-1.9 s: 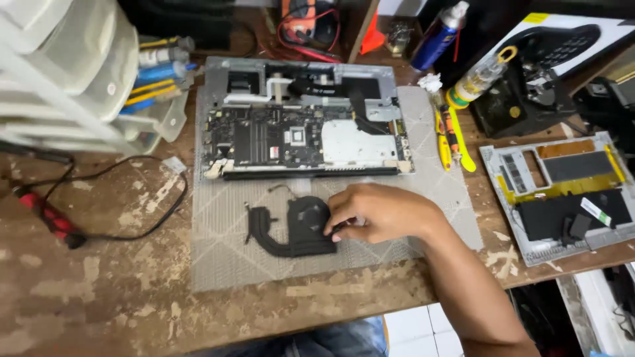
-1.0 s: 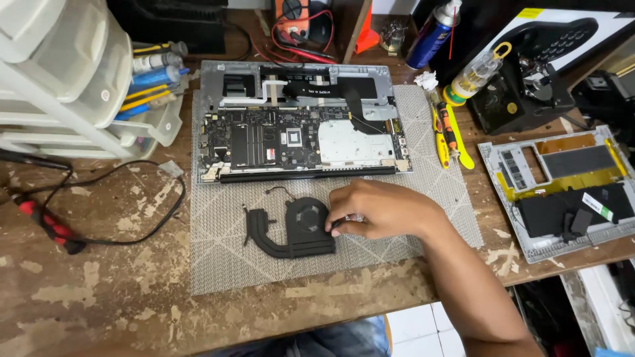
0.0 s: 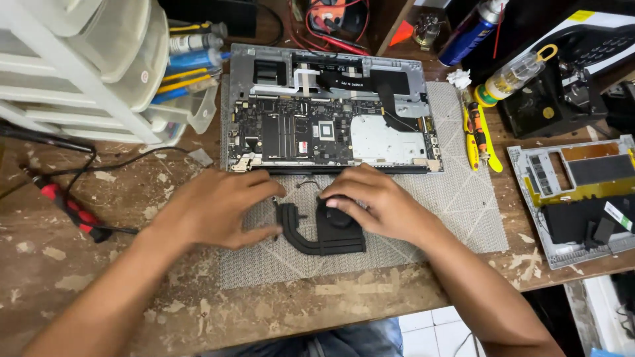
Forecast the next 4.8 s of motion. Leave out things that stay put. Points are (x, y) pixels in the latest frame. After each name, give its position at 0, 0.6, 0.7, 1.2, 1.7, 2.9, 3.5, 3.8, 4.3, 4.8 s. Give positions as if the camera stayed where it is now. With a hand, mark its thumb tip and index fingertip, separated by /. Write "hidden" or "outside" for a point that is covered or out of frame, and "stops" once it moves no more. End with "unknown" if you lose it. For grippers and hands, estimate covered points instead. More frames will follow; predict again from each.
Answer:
left hand: (271, 230)/(282, 196) (275, 247)/(281, 198) (274, 245)/(281, 198) (273, 247)/(287, 187) (283, 245)/(296, 195) (278, 239)/(293, 182) (274, 236)/(292, 170) (276, 242)/(293, 168) (270, 237)/(296, 165) (275, 235)/(287, 172)
right hand: (330, 207)/(321, 205) (318, 212)/(309, 211) (319, 212)/(309, 213) (319, 212)/(308, 212) (313, 222)/(307, 221) (296, 205)/(289, 201) (298, 215)/(286, 216) (302, 205)/(289, 204) (295, 209)/(283, 207) (296, 194)/(292, 193)

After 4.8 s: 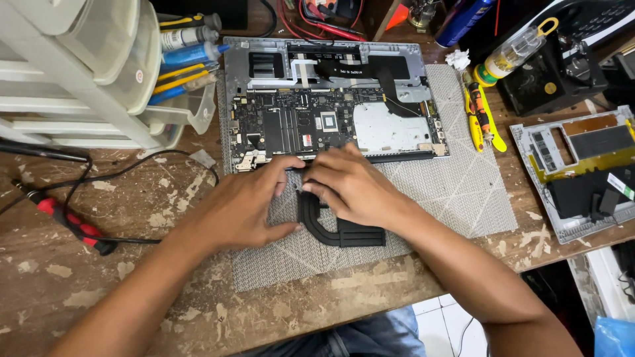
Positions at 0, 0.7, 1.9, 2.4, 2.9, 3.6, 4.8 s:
right hand: (311, 187)/(306, 187) (319, 191)/(310, 194) (312, 218)/(304, 220) (311, 202)/(304, 202) (314, 228)/(306, 231) (315, 194)/(308, 195) (323, 191)/(317, 190)

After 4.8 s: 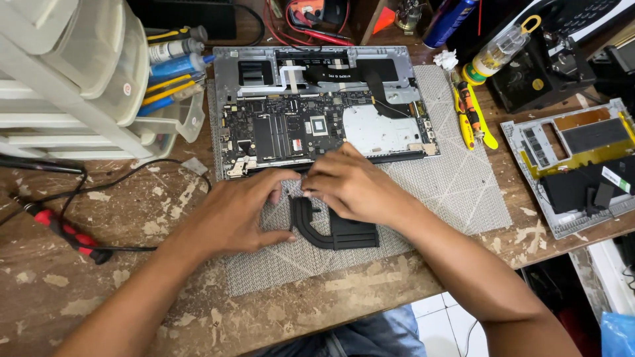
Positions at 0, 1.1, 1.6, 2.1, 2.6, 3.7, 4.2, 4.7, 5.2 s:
black laptop cooling fan with heat pipe: (339, 224) (339, 225) (338, 224) (336, 226) (335, 229) (334, 229) (334, 235) (334, 239) (331, 233)
left hand: (291, 240)/(297, 173) (288, 240)/(295, 175) (284, 238)/(295, 175) (282, 237)/(297, 173) (280, 234)/(297, 174) stops
right hand: (311, 194)/(306, 193) (303, 199)/(295, 196) (308, 192)/(300, 192) (308, 201)/(301, 198) (308, 215)/(301, 215) (300, 202)/(293, 198) (299, 215)/(291, 215) (303, 235)/(297, 236) (315, 250)/(313, 249)

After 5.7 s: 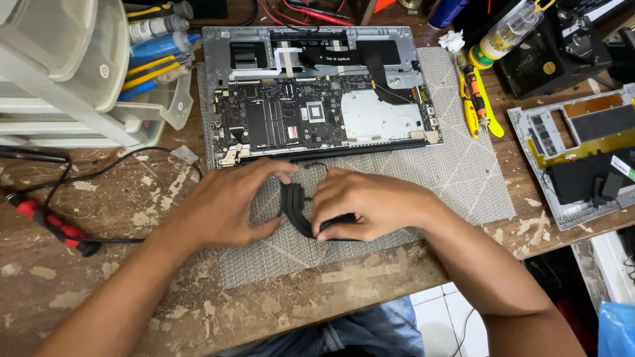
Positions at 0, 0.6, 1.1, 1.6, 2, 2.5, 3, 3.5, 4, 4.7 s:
small black brush: (340, 219) (338, 210) hidden hidden hidden hidden hidden hidden (327, 219) (346, 218)
left hand: (277, 224)/(293, 167) (276, 223)/(292, 168) (276, 224)/(291, 169) (271, 224)/(291, 169) (270, 224)/(292, 170) (270, 224)/(292, 169) (271, 226)/(291, 163) (270, 225)/(291, 162) (273, 224)/(294, 164) (286, 229)/(295, 184)
right hand: (321, 241)/(319, 243) (317, 231)/(309, 232) (296, 210)/(288, 209) (295, 217)/(289, 217) (294, 216)/(287, 216) (292, 213)/(285, 212) (299, 180)/(294, 180) (294, 208)/(287, 209) (308, 240)/(304, 242) (332, 241)/(328, 244)

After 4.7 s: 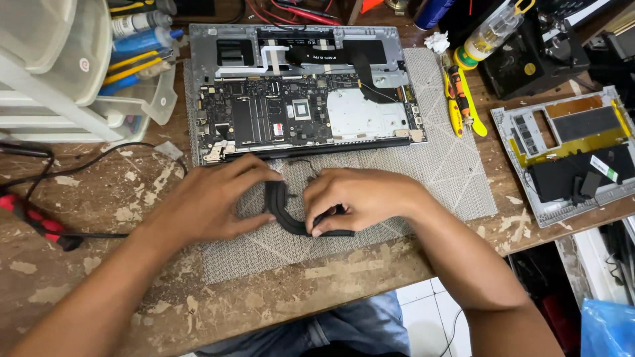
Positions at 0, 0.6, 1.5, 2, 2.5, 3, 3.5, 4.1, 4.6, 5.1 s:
black laptop cooling fan with heat pipe: (312, 214) (311, 211) (324, 212) (333, 210) (329, 209) (332, 211) stops
small black brush: (327, 213) (338, 217) hidden hidden hidden hidden hidden hidden (390, 209) (408, 180)
left hand: (269, 224)/(279, 180) (265, 224)/(270, 190) (312, 250)/(315, 204) (327, 207)/(328, 196) (322, 206)/(326, 193) (325, 205)/(327, 194) (326, 204)/(325, 194) (326, 202)/(325, 193) (331, 220)/(327, 195) (334, 238)/(348, 185)
right hand: (313, 235)/(309, 239) (325, 239)/(321, 243) (359, 227)/(364, 225) (364, 225)/(362, 227) (338, 238)/(333, 238) (349, 242)/(342, 241) (365, 227)/(359, 226) (359, 219)/(356, 218) (368, 212)/(364, 210) (405, 187)/(403, 192)

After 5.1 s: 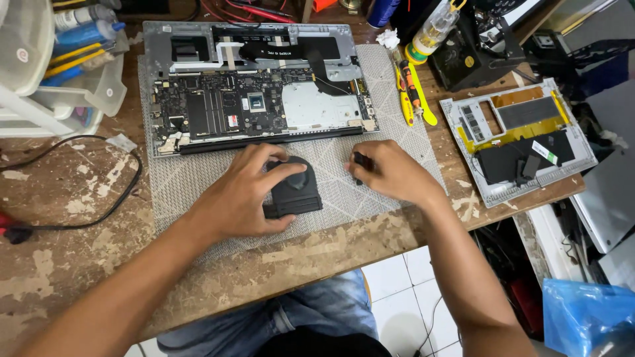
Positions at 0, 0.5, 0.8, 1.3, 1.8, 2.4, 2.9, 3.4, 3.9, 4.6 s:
black laptop cooling fan with heat pipe: (287, 192) (288, 182) (286, 181) (287, 187) (284, 187) (285, 177) stops
yellow-handled paintbrush: (406, 103) (406, 103) (406, 103) (406, 103) (393, 74) (335, 130) (322, 172) (305, 179) (316, 177) (309, 178)
left hand: (287, 223)/(299, 172) (278, 213)/(281, 167) (240, 200)/(243, 170) (244, 203)/(257, 162) (240, 204)/(252, 159) (241, 192)/(251, 150) (280, 210)/(279, 163) (274, 207)/(282, 175) stops
right hand: (354, 172)/(353, 177) (355, 157)/(351, 148) (365, 117)/(363, 110) (382, 109)/(385, 110) (402, 90)/(393, 69) (338, 139)/(329, 136) (332, 177)/(325, 178) (317, 181)/(308, 184) (322, 182)/(314, 184) (316, 183)/(310, 183)

